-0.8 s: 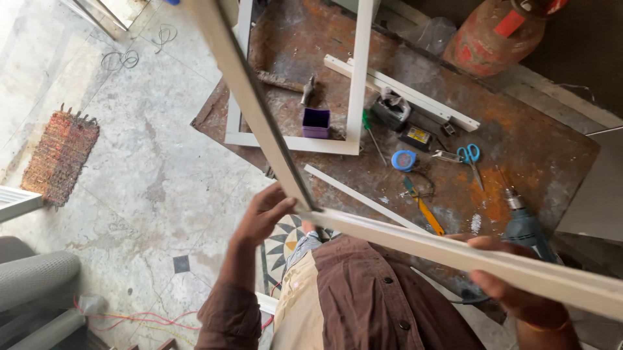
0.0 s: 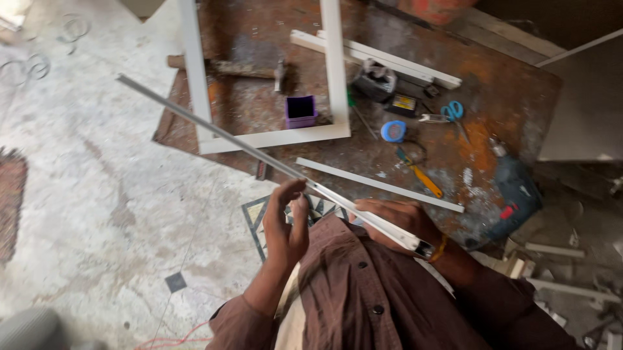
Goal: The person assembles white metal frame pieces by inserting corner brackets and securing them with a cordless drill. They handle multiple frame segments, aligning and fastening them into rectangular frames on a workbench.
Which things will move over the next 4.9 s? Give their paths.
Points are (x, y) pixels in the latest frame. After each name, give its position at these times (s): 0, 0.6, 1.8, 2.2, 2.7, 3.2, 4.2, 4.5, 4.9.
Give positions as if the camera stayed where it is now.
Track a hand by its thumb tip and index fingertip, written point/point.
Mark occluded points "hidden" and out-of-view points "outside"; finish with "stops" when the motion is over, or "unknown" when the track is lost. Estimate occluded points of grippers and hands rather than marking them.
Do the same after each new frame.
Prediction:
L-shaped white metal frame section: (310, 183) (354, 173) (337, 201) (322, 220) (242, 177) (331, 191) (360, 184) stops
straight white metal frame piece: (380, 185) (380, 185) (389, 140) (345, 139) (224, 151) (184, 142) (229, 164) (222, 163) (220, 163)
left hand: (300, 200)/(298, 182) (397, 220)/(374, 203) (434, 266)/(388, 216) (350, 284)/(346, 212) (324, 209)/(324, 190) (275, 203)/(290, 185) (307, 204)/(315, 185) (301, 205)/(311, 186) (302, 206)/(314, 187)
right hand: (369, 226)/(362, 205) (403, 180)/(399, 161) (422, 181)/(412, 157) (325, 90)/(293, 74) (220, 169)/(190, 110) (425, 115)/(418, 106) (408, 166)/(412, 165) (413, 172)/(412, 158) (411, 165)/(415, 161)

